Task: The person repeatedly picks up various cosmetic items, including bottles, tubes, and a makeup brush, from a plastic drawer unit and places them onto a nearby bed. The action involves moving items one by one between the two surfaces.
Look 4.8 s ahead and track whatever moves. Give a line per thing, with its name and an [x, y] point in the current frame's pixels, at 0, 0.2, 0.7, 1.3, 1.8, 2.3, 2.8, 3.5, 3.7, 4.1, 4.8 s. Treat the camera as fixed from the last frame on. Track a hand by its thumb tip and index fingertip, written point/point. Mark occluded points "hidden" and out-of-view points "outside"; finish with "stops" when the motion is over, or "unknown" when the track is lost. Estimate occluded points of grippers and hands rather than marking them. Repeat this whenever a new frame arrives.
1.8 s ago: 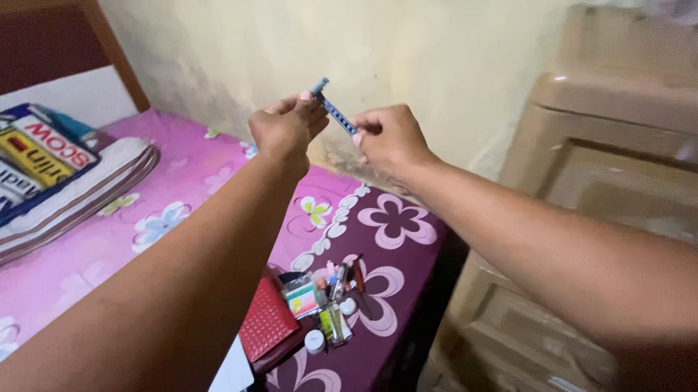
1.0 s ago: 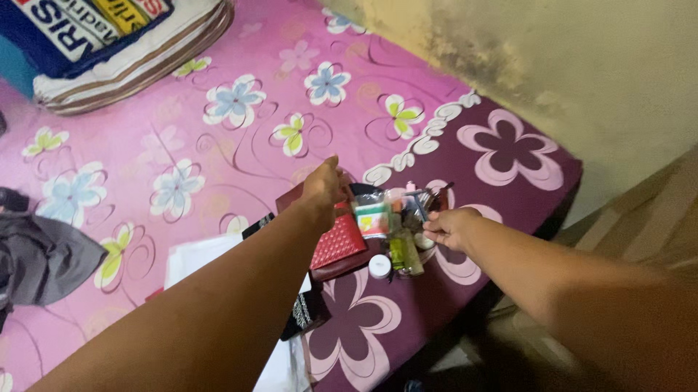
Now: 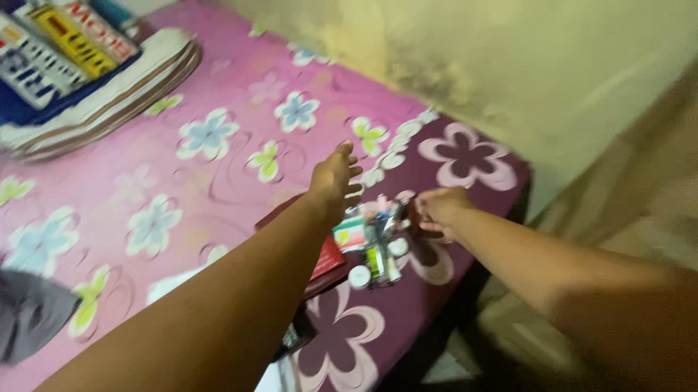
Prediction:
lilac deodorant sachet: hidden hidden hidden hidden hidden hidden outside [414, 187] [403, 209] [398, 213] [381, 228]
left hand: [348, 145]/[355, 159] [399, 104]/[402, 121] unknown
right hand: [422, 209]/[418, 198] [456, 157]/[448, 145] unknown

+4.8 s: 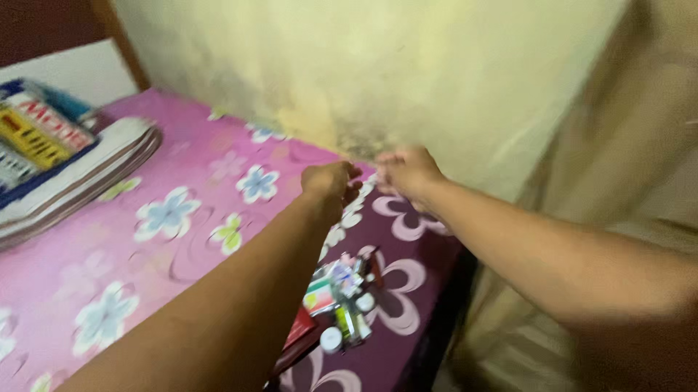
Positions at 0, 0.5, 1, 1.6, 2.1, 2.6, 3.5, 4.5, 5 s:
round pink powder puff: hidden hidden hidden hidden hidden outside [353, 87] [344, 236] [354, 265]
left hand: [350, 164]/[356, 168] outside unknown
right hand: [384, 169]/[377, 165] outside unknown

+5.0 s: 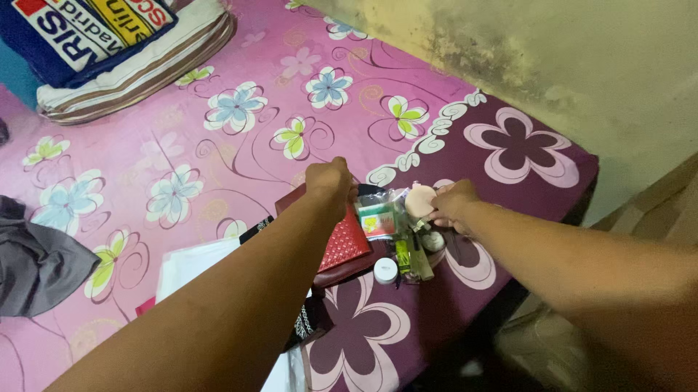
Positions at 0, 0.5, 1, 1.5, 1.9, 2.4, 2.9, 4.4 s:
left hand: [341, 163]/[349, 175] [361, 135]/[361, 145] [504, 52]/[501, 70] unknown
right hand: [429, 200]/[431, 200] [440, 194]/[441, 196] [565, 102]/[556, 107] unknown

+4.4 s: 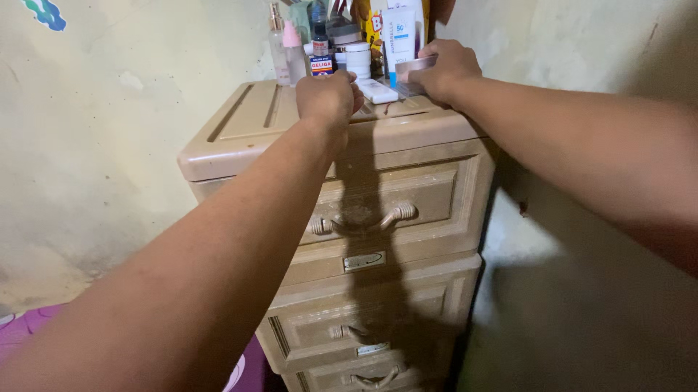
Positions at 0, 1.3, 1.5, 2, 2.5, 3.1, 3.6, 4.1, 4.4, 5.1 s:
round powder jar with white lid: [414, 70] [53, 160] [24, 226] [60, 366] outside outside outside stops
slim white rectangular box: [376, 91] [376, 91] [376, 91] [376, 91] [376, 91] [376, 91] [376, 91] [376, 91] [376, 91] [377, 75]
left hand: [350, 73]/[353, 79] [15, 160]/[71, 161] outside/[41, 227] [19, 386]/outside outside outside outside [39, 275]/[50, 284] [101, 122]/[101, 134] [317, 50]/[318, 64]
right hand: [405, 81]/[424, 60] [62, 174]/[75, 137] [27, 247]/[36, 213] [73, 355]/[81, 356] outside outside outside [69, 267]/[55, 254] [138, 132]/[112, 108] [380, 79]/[411, 63]

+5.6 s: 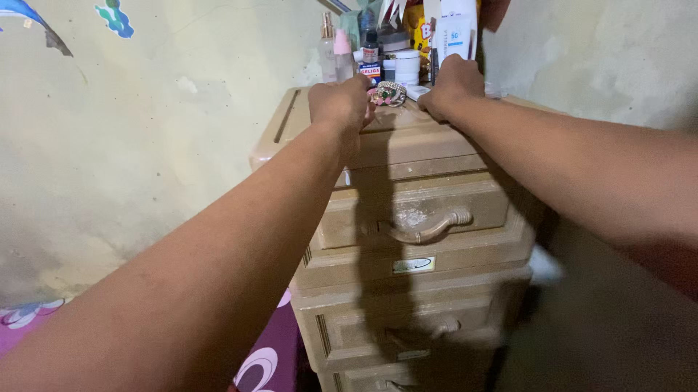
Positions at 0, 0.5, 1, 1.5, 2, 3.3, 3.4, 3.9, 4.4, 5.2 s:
slim white rectangular box: [418, 94] [402, 63] [233, 103] [96, 201] [75, 330] outside outside outside stops
left hand: [367, 78]/[367, 91] [357, 77]/[358, 88] [226, 103]/[243, 122] [106, 203]/[104, 213] [69, 351]/[81, 354] outside outside outside [82, 356]/[85, 345] [275, 89]/[254, 74]
right hand: [419, 104]/[446, 87] [407, 75]/[427, 60] [246, 114]/[268, 96] [108, 214]/[137, 188] [97, 359]/[123, 321] outside outside outside [134, 325]/[135, 311] [312, 90]/[314, 76]

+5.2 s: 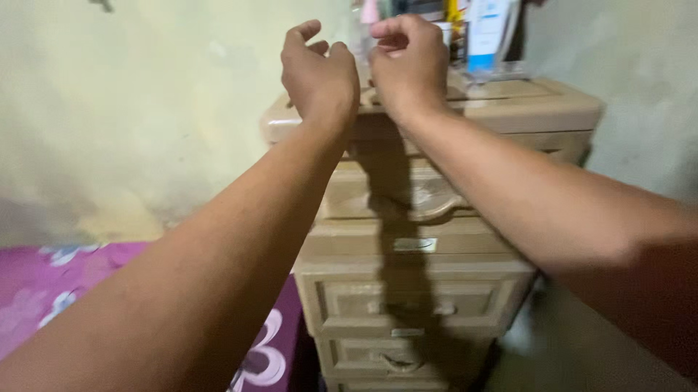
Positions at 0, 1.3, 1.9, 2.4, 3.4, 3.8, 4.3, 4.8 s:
clear plastic makeup palette: [497, 75] [498, 59] [288, 61] [92, 182] [162, 372] [158, 389] [148, 389] [148, 389]
left hand: [336, 47]/[313, 28] [449, 75]/[446, 67] [276, 53]/[291, 88] [83, 185]/[98, 195] [60, 372]/[76, 377] outside outside [131, 304]/[131, 315]
right hand: [375, 50]/[380, 34] [495, 61]/[531, 53] [292, 72]/[323, 44] [125, 167]/[132, 168] [193, 368]/[194, 364] [192, 379]/[194, 375] [196, 367]/[192, 367] [151, 290]/[152, 291]

